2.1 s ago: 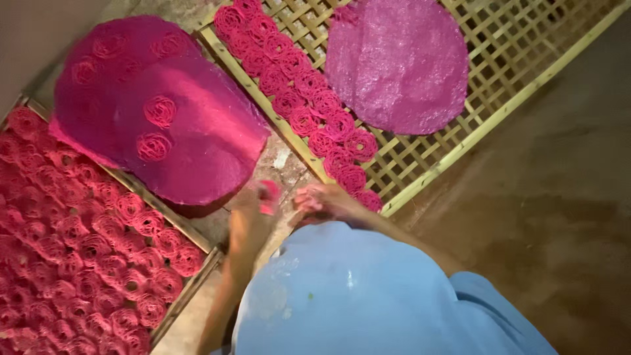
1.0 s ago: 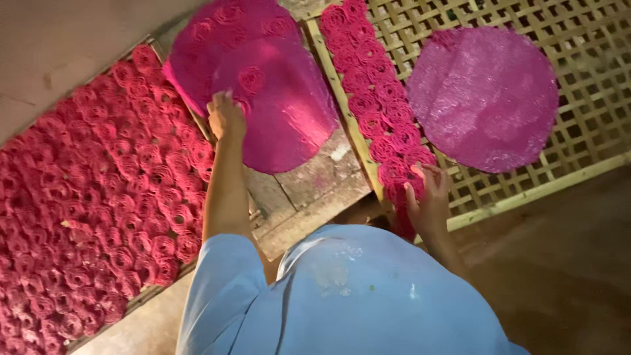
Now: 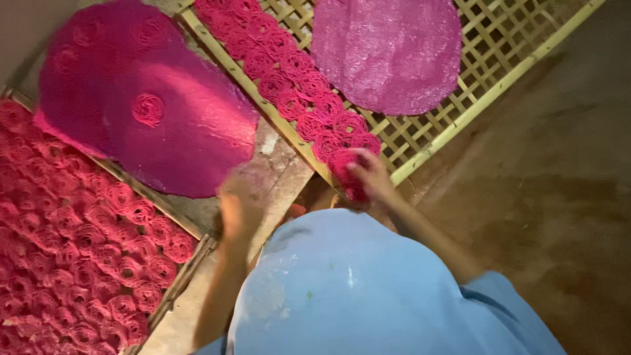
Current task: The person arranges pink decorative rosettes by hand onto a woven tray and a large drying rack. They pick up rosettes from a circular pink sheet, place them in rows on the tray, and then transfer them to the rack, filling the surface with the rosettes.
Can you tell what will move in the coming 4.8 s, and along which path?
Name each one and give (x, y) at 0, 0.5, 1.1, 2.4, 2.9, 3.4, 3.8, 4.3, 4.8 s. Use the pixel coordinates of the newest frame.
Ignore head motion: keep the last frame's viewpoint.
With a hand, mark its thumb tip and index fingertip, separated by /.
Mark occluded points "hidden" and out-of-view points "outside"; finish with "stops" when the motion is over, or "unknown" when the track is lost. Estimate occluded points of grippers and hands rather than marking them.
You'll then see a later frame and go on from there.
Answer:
round pink mesh sheet: (386, 47) (386, 47) (386, 47) (386, 47) (386, 47) (379, 39) (405, 1) outside hidden
round pink mesh sheet: (182, 126) (182, 126) (182, 126) (195, 131) (178, 142) (191, 102) (343, 51) outside outside
pink rosette: (344, 165) (380, 165) hidden hidden hidden hidden hidden hidden hidden
pink rosette: (148, 108) (148, 108) (148, 108) outside stops
left hand: (264, 186)/(261, 170) (150, 136)/(126, 128) (136, 113)/(121, 111) (136, 139)/(135, 136) (112, 150)/(100, 155) (167, 88)/(174, 83) (415, 48)/(388, 5) (265, 163)/(257, 153) (160, 127)/(143, 104)
right hand: (348, 165)/(346, 153) (392, 155)/(389, 134) (247, 114)/(236, 101) outside (348, 4)/outside (425, 30)/(448, 12) (395, 9)/outside outside (354, 30)/(354, 13)

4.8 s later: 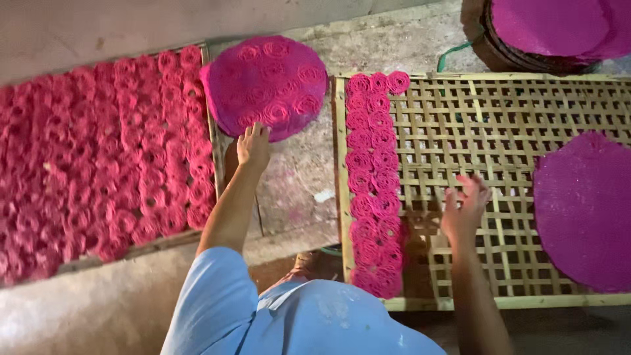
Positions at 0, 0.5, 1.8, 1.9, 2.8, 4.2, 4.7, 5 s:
round pink mesh sheet: (266, 89) (268, 99) (270, 120) stops
pink rosette: (307, 105) (307, 105) (406, 100) (401, 98) (404, 104) stops
pink rosette: hidden hidden hidden hidden (379, 119) (405, 124) stops
pink rosette: hidden hidden hidden hidden hidden (382, 137) (408, 145) (406, 143)
left hand: (264, 146)/(268, 126) (258, 154)/(266, 147) (302, 95)/(292, 75) (300, 96)/(291, 78) (331, 118)/(330, 110) (327, 143)/(321, 121) (292, 147)/(289, 134) (303, 154)/(302, 152)
right hand: (449, 189)/(458, 179) (403, 210)/(406, 201) (406, 95)/(407, 87) (402, 92)/(403, 81) (383, 119)/(377, 113) (393, 129)/(386, 127) (410, 143)/(419, 133) (363, 160)/(358, 159)

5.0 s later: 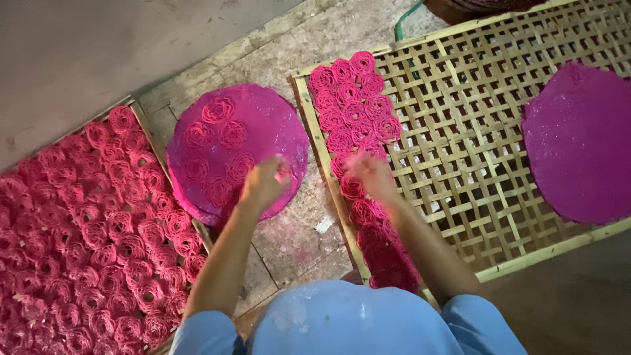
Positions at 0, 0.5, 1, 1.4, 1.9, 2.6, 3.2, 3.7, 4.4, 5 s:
pink rosette: (282, 173) (395, 150) (400, 149) stops
pink rosette: (255, 198) (255, 198) (255, 198) (274, 178) (403, 177) (411, 178) stops
pink rosette: (240, 169) (240, 169) (240, 169) (249, 181) (260, 196) (284, 217) (417, 202) (417, 209) stops
pink rosette: (219, 190) (219, 190) (219, 190) (219, 190) (219, 190) (219, 190) (219, 190) (224, 190) (434, 207) (430, 234)
left hand: (285, 176)/(283, 173) (254, 188)/(235, 168) (238, 164)/(229, 161) (282, 176)/(281, 171) (260, 199)/(250, 178) (289, 223)/(288, 214) (217, 186)/(204, 178) (216, 179)/(216, 173) (206, 153)/(187, 140) (210, 175)/(196, 169)
right hand: (351, 162)/(344, 162) (399, 151)/(395, 145) (403, 153)/(416, 132) (330, 192)/(324, 183) (404, 179)/(403, 167) (338, 214)/(333, 212) (414, 204)/(424, 195) (359, 221)/(362, 208) (435, 210)/(435, 201) (427, 234)/(438, 220)

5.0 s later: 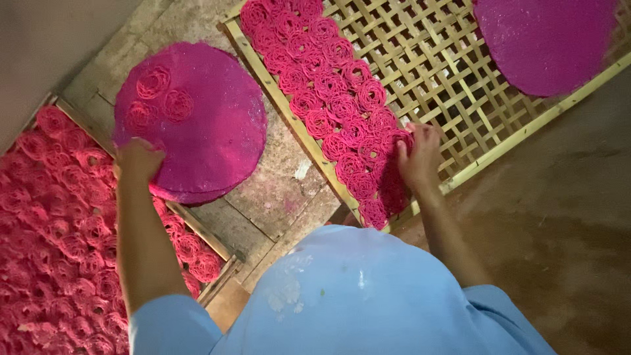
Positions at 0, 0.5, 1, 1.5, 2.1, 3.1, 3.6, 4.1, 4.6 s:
pink rosette: (153, 150) (363, 175) (384, 186) (390, 153) (415, 159) (408, 156) hidden hidden hidden
pink rosette: (177, 104) (177, 104) (177, 104) (177, 104) (177, 104) (203, 93) (430, 165) (429, 189) (415, 177)
left hand: (166, 150)/(149, 148) (271, 165)/(273, 149) (271, 164)/(280, 157) (343, 208)/(353, 196) (243, 138)/(245, 129) (213, 89)/(201, 86) (221, 134)/(218, 124) (212, 111)/(183, 88) (245, 108)/(245, 102)
right hand: (400, 145)/(407, 128) (384, 161)/(380, 154) (379, 185)/(382, 175) (403, 148)/(405, 149) (424, 163)/(434, 147) (322, 141)/(317, 130) (434, 168)/(432, 158) (440, 179)/(446, 162) (400, 133)/(397, 120)

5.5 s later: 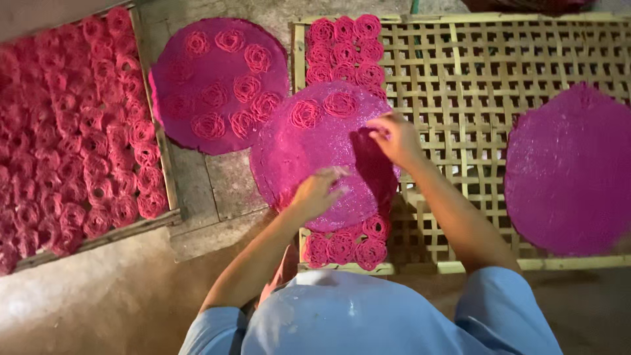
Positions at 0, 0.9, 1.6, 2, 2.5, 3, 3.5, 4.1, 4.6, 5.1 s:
round pink mesh sheet: (323, 156) (323, 153) (323, 153) (323, 153) (329, 157) (320, 159) (328, 141) (481, 128) (564, 165) (564, 165)
round pink mesh sheet: hidden hidden hidden hidden hidden hidden (254, 140) (322, 152) (321, 150) (336, 149)
pink rosette: (340, 104) (399, 36) (391, 20) stops
pink rosette: (306, 113) (300, 112) (302, 113) (334, 105) (418, 20) stops
pink rosette: hidden hidden hidden hidden hidden hidden hidden (288, 123) (288, 123) (333, 121)
left hand: (349, 189)/(350, 174) (317, 127)/(305, 112) (293, 120)/(286, 114) (339, 121)/(324, 103) (279, 146)/(269, 130) (260, 174)/(250, 165) (284, 159)/(274, 150) (273, 159)/(267, 144) (261, 151)/(253, 143) (293, 137)/(299, 131)
right hand: (370, 135)/(368, 126) (397, 22)/(403, 12) (342, 80)/(340, 74) (329, 99)/(323, 103) (421, 10)/(421, 3) (390, 55)/(390, 41) (293, 150)/(293, 139) (539, 130)/(537, 123) (464, 121)/(469, 110) (325, 120)/(327, 114)

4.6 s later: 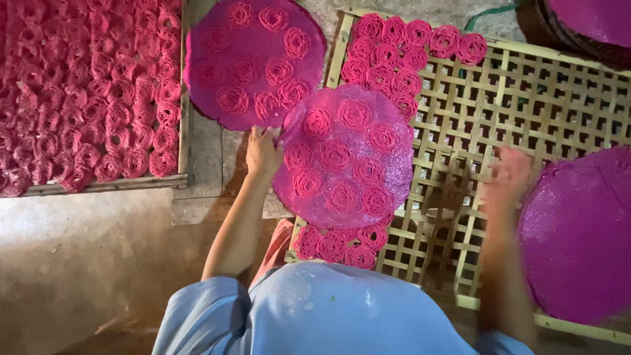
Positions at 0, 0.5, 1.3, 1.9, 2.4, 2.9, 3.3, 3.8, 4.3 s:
round pink mesh sheet: (342, 156) (357, 161) (329, 164) (358, 154) (354, 159) (334, 162) (342, 156) (359, 161) (346, 150)
pink rosette: (317, 122) (361, 131) (438, 66) stops
pink rosette: (298, 155) (298, 155) (298, 155) (331, 152) (363, 149) (466, 74) stops
pink rosette: (354, 113) (354, 113) (354, 113) (354, 113) (354, 113) (354, 113) (354, 113) (390, 130) (417, 119)
left hand: (283, 143)/(277, 133) (317, 140)/(324, 135) (270, 152)/(268, 145) (318, 147)/(318, 144) (303, 150)/(303, 147) (273, 131)/(265, 124) (320, 121)/(319, 112) (351, 129)/(361, 125) (293, 102)/(303, 103)
right hand: (497, 162)/(505, 153) (353, 129)/(357, 123) (446, 61)/(450, 53) (335, 146)/(338, 136) (369, 142)/(364, 140) (468, 70)/(469, 63) (400, 100)/(407, 88) (389, 126)/(390, 119) (446, 112)/(436, 112)

